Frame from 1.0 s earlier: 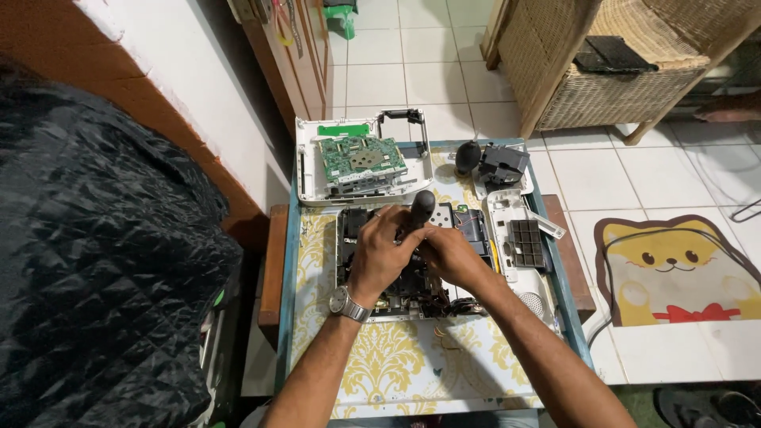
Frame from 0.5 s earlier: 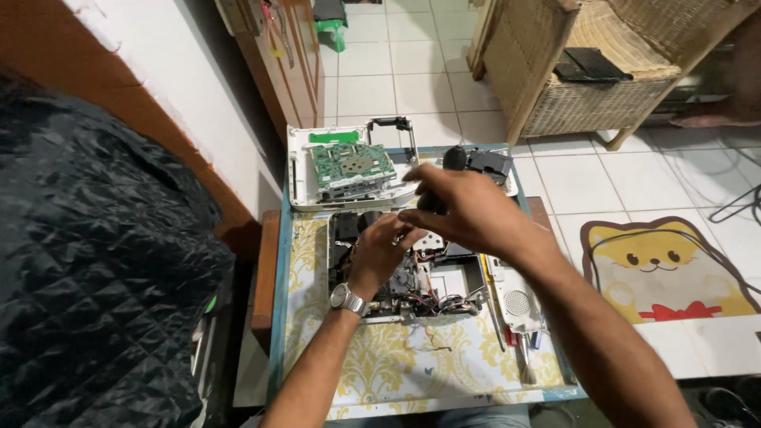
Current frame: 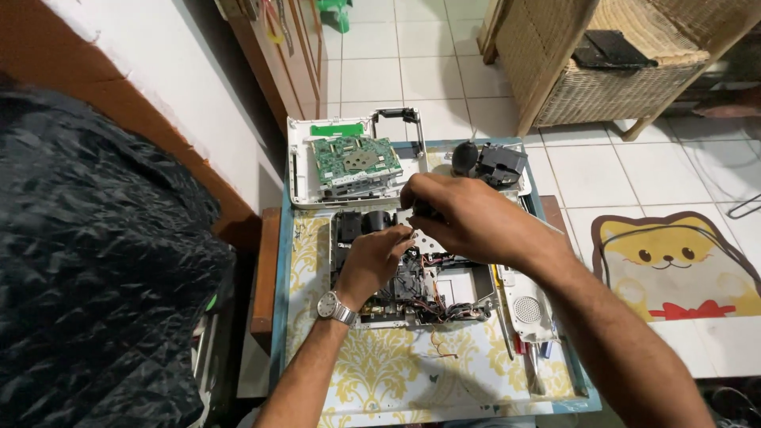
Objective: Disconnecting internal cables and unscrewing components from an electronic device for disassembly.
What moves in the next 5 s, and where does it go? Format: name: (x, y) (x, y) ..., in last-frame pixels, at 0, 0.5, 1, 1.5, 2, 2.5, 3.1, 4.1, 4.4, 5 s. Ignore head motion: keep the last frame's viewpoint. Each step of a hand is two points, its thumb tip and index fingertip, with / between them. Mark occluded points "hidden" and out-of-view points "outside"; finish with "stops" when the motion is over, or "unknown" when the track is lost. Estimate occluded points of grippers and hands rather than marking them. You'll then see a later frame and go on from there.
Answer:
black-handled screwdriver: (421, 213) (419, 206) (415, 208) (410, 211) (406, 213) (417, 203) (420, 205) (436, 208) (453, 215) (468, 224)
left hand: (405, 243)/(414, 236) (401, 245)/(406, 241) (407, 245)/(416, 236) (415, 247)/(413, 248) (420, 234)/(404, 236) (418, 241)/(409, 238) (396, 252)/(386, 234) (362, 292)/(352, 272) (362, 293)/(353, 275) (369, 295)/(357, 276)
right hand: (414, 222)/(410, 209) (407, 222)/(425, 209) (397, 235)/(421, 234) (382, 228)/(393, 206) (389, 223)/(410, 199) (380, 236)/(371, 158) (409, 236)/(404, 222) (417, 240)/(417, 206) (427, 241)/(430, 204) (438, 250)/(439, 209)

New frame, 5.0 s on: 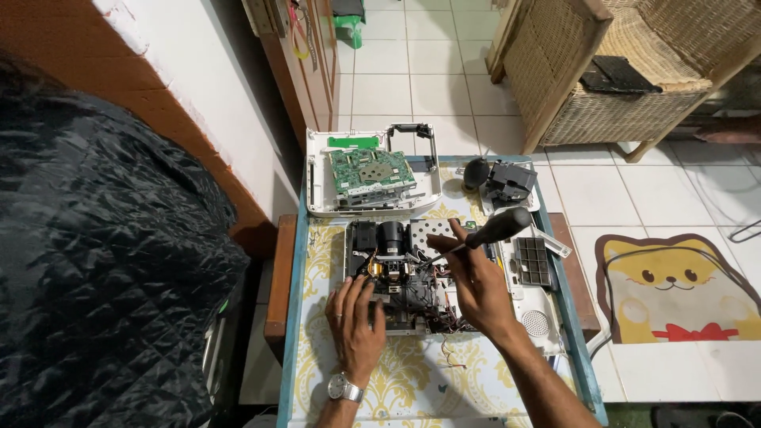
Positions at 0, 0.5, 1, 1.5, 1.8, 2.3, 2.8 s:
black-handled screwdriver: (483, 235) (480, 238) (594, 221) (515, 242) (505, 243) (501, 239) (499, 239)
left hand: (380, 302)/(370, 283) (392, 284)/(390, 275) (320, 251)/(316, 254) (315, 247)/(315, 247) (325, 263)/(326, 257) (357, 289)/(354, 273) (365, 290)/(369, 271)
right hand: (452, 259)/(455, 220) (436, 268)/(439, 229) (530, 247)/(542, 213) (513, 280)/(517, 270) (505, 282)/(509, 271) (502, 276)/(507, 268) (451, 280)/(455, 255)

